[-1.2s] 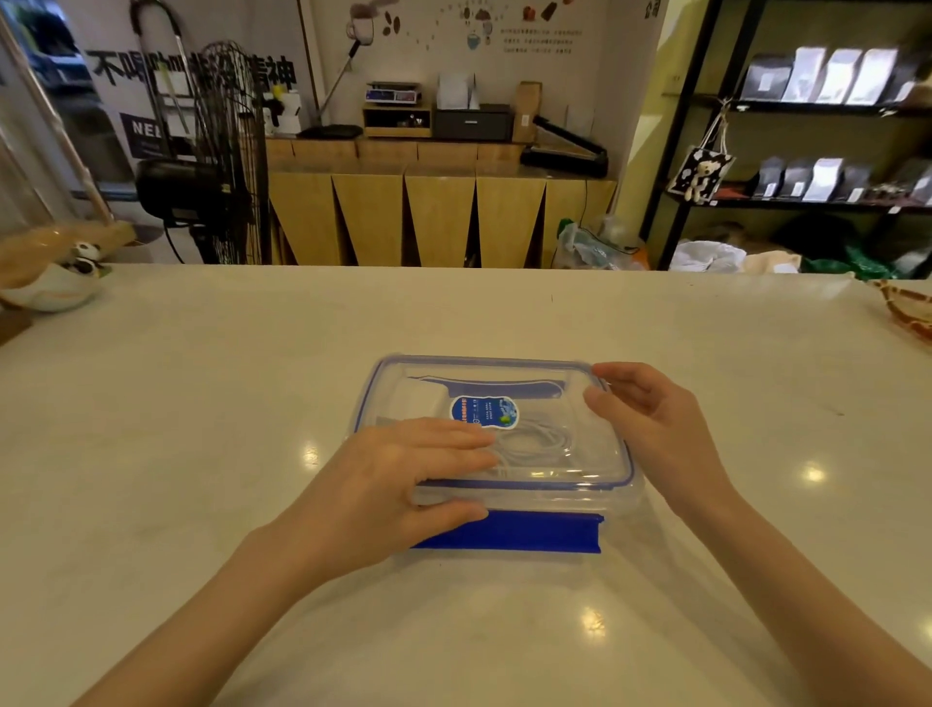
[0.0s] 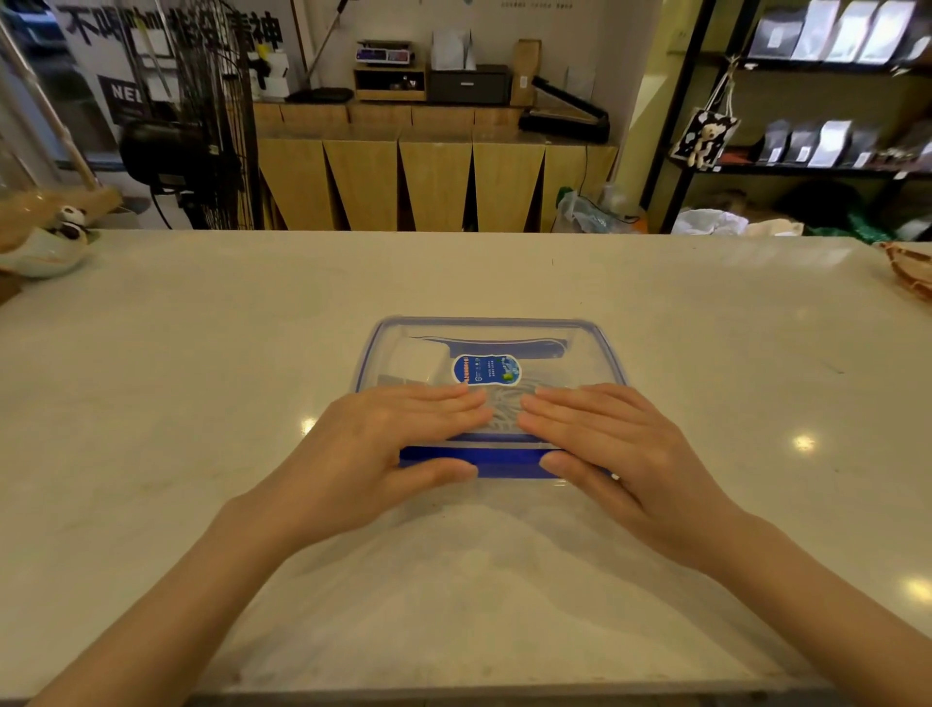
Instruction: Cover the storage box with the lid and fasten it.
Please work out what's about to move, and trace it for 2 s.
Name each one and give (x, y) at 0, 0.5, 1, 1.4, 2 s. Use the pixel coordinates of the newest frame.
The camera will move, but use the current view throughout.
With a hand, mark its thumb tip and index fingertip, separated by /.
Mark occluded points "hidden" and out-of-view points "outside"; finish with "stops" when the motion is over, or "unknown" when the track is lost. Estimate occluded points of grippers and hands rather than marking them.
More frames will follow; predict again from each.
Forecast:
left hand: (479, 465)/(490, 401) (486, 415)/(499, 396) (471, 319)/(466, 299) (469, 320)/(462, 344) (465, 314)/(468, 324)
right hand: (544, 446)/(518, 407) (543, 402)/(517, 400) (506, 305)/(498, 290) (497, 319)/(508, 347) (502, 317)/(492, 320)

